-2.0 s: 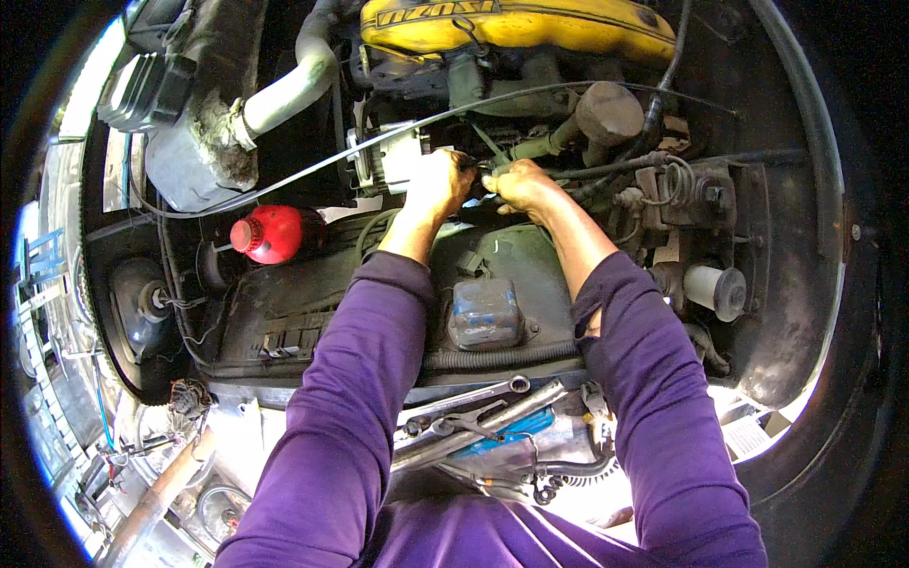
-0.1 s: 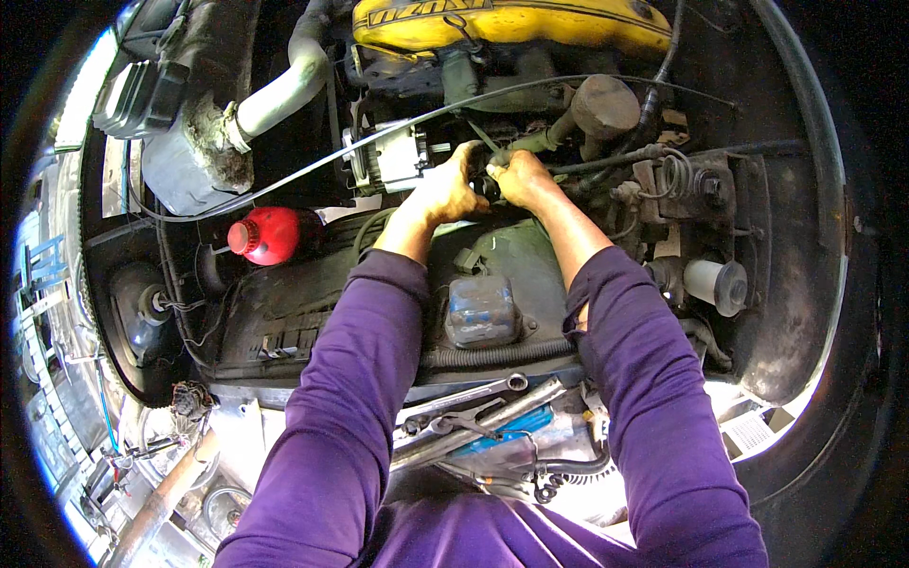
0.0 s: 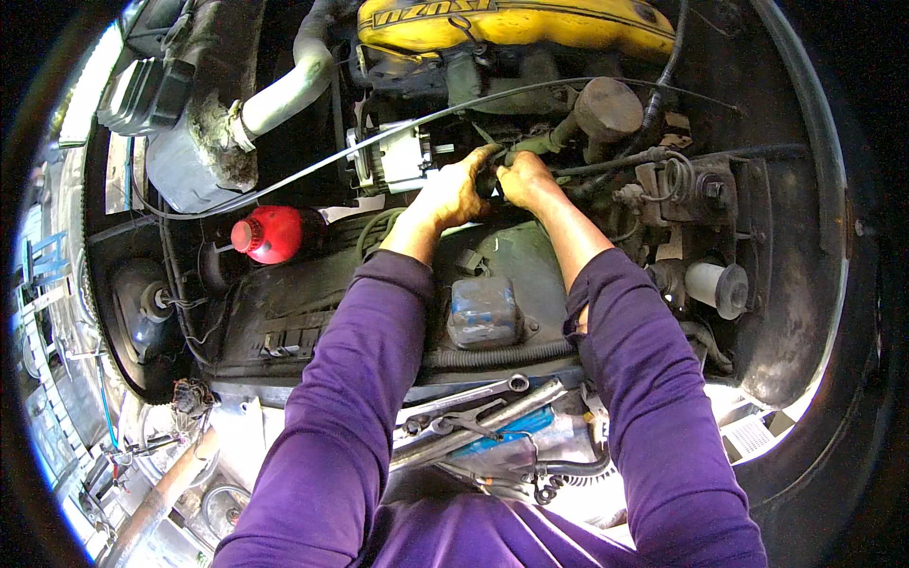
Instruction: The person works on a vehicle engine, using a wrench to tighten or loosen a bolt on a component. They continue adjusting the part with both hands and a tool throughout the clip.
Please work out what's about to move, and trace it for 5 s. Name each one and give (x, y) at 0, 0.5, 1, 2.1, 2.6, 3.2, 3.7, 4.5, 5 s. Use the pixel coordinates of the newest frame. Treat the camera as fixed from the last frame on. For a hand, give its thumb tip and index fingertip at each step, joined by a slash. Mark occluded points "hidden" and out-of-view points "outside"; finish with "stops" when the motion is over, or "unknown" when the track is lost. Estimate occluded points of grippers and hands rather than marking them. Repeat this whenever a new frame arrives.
roll of black electrical tape: (486, 177) (455, 167) (454, 158) (459, 158) (471, 166) (458, 173) (478, 183) (447, 167) (478, 189)
wire harness with blue connector: (498, 166) (483, 175) (484, 171) (483, 173) (488, 178) (476, 173) (484, 177) stops
left hand: (490, 204)/(489, 151) (482, 171)/(457, 157) (478, 166)/(462, 161) (471, 177)/(454, 153) (490, 189)/(474, 160) (467, 184)/(458, 157) (484, 203)/(470, 162) (461, 172)/(444, 160) (486, 211)/(467, 163)
right hand: (493, 169)/(505, 169) (488, 171)/(493, 174) (488, 168)/(493, 173) (492, 167)/(499, 172) (490, 166)/(494, 167) (484, 171)/(487, 172) (482, 175)/(491, 175) (483, 174)/(489, 174) (479, 180)/(488, 181)

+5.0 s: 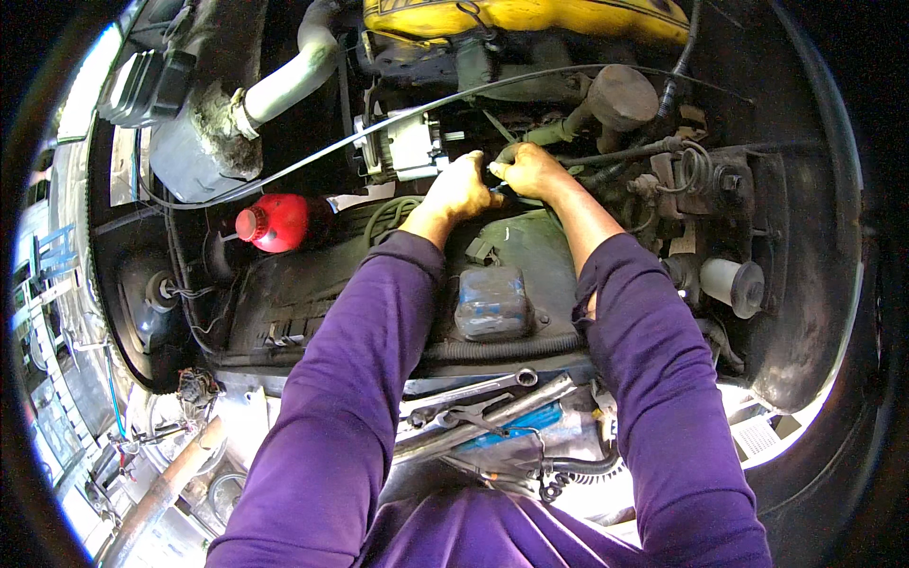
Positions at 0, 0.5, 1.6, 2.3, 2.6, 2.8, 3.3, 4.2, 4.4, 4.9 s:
roll of black electrical tape: (489, 177) (488, 174) (484, 169) (472, 160) (484, 180) (466, 164) (483, 174) (477, 183) (473, 174) (457, 144)
left hand: (497, 200)/(478, 151) (497, 188)/(491, 152) (489, 187)/(487, 148) (468, 178)/(471, 145) (478, 193)/(475, 157) (465, 175)/(461, 142) (483, 199)/(480, 150) (471, 200)/(470, 169) (471, 192)/(468, 156) (463, 159)/(454, 135)

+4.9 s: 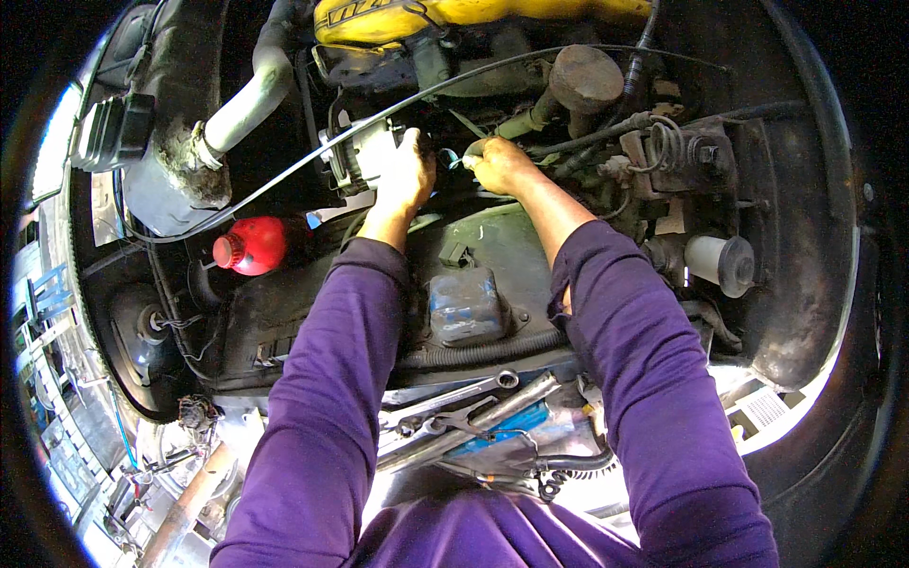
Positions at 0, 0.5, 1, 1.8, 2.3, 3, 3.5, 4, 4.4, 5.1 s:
roll of black electrical tape: (426, 146) (443, 163) (464, 237) (516, 449) stops
left hand: (433, 161)/(422, 137) (443, 170)/(445, 165) (435, 168)/(440, 163) (453, 175)/(442, 169) (379, 183)/(373, 180) (366, 162)/(359, 167) (371, 159)/(360, 167) (374, 159)/(361, 166) (379, 160)/(361, 166) (384, 160)/(367, 165)
right hand: (464, 159)/(466, 160) (461, 179)/(474, 167) (445, 161)/(460, 177) (512, 487)/(504, 448) (468, 166)/(471, 151) (443, 171)/(445, 142) (450, 180)/(434, 160) (446, 180)/(445, 161) (443, 182)/(444, 165) (435, 197)/(448, 179)

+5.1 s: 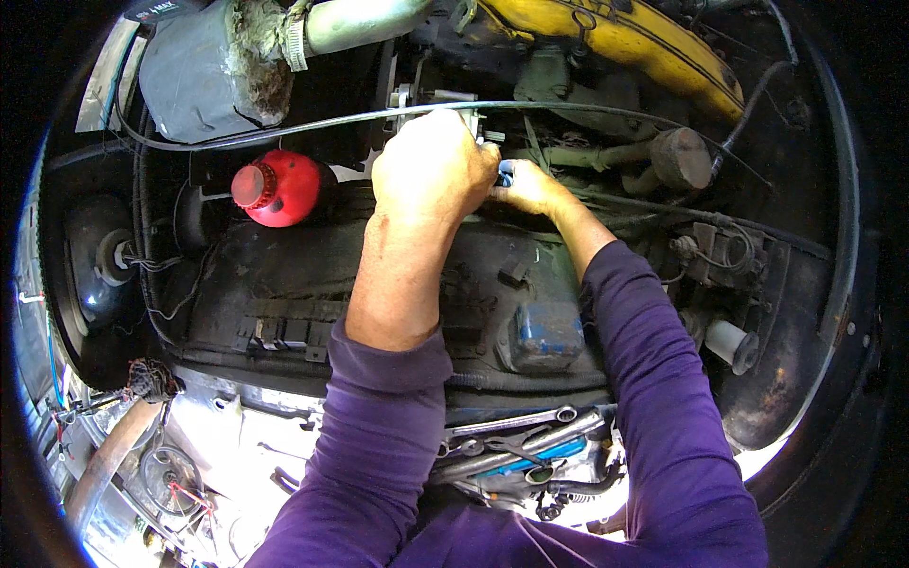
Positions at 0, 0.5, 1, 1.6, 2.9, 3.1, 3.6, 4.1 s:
right hand: (479, 197)/(491, 182) (479, 203)/(490, 180) (468, 183)/(487, 176) (494, 177)/(495, 187) (473, 182)/(483, 187) (474, 189)/(492, 190) (469, 188)/(490, 187) (488, 190)/(488, 174)

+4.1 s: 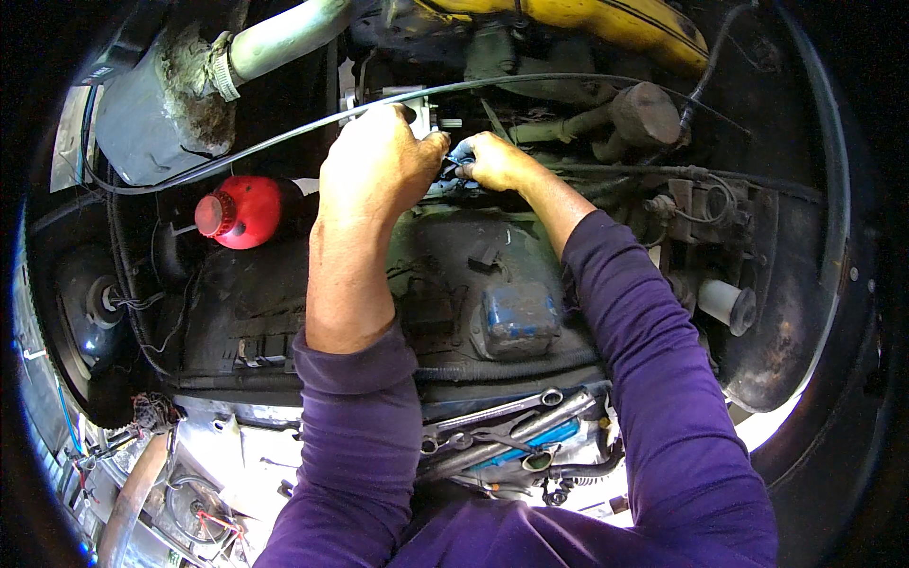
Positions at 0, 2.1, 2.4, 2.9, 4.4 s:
roll of black electrical tape: (537, 461) (537, 461) (537, 461) (522, 452) outside
wire harness with blue connector: (454, 165) (450, 166) (461, 207) hidden hidden
left hand: (438, 137)/(404, 131) (444, 189)/(443, 184) (443, 185)/(422, 167) (452, 505)/(452, 483) outside
right hand: (455, 178)/(454, 162) (490, 135)/(496, 148) (610, 388)/(616, 357) (524, 462)/(527, 441) outside

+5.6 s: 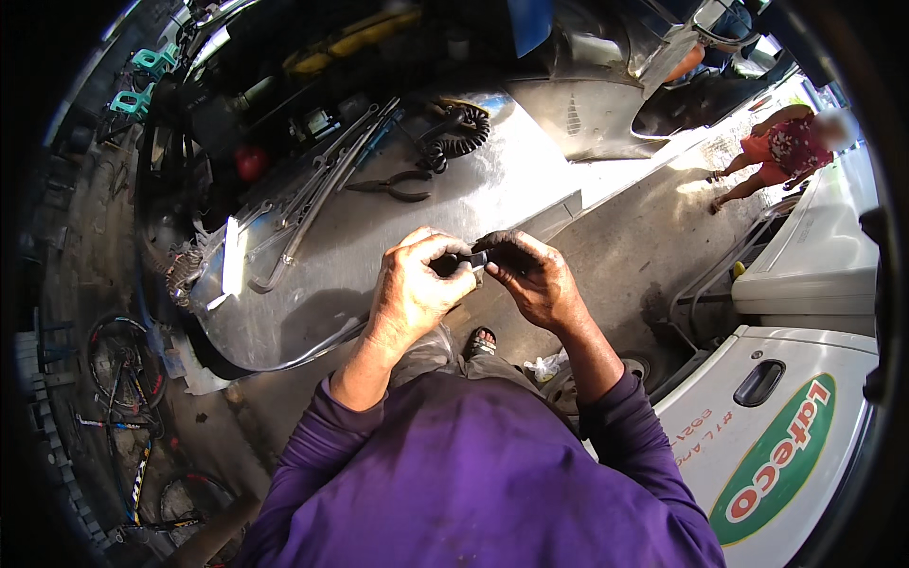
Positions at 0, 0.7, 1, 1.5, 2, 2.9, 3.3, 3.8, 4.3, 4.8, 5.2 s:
roll of black electrical tape: (490, 260) (475, 286) (471, 266) (432, 200) (362, 153) (356, 137) (349, 123) (347, 108) (355, 84) (359, 102) (359, 108)
left hand: (460, 270)/(464, 251) (446, 288)/(455, 283) (446, 277)/(452, 271) (403, 214)/(413, 206) (332, 170)/(328, 151) (336, 153)/(328, 146) (322, 141)/(316, 140) (311, 131)/(314, 131) (305, 91)/(314, 90) (345, 113)/(347, 118) (349, 119)/(352, 122)
right hand: (487, 264)/(485, 244) (472, 296)/(475, 276) (465, 279)/(468, 260) (425, 214)/(431, 200) (367, 172)/(381, 161) (362, 152)/(357, 136) (343, 130)/(343, 118) (340, 116)/(340, 111) (358, 90)/(353, 88) (358, 106)/(359, 105) (357, 110)/(358, 109)

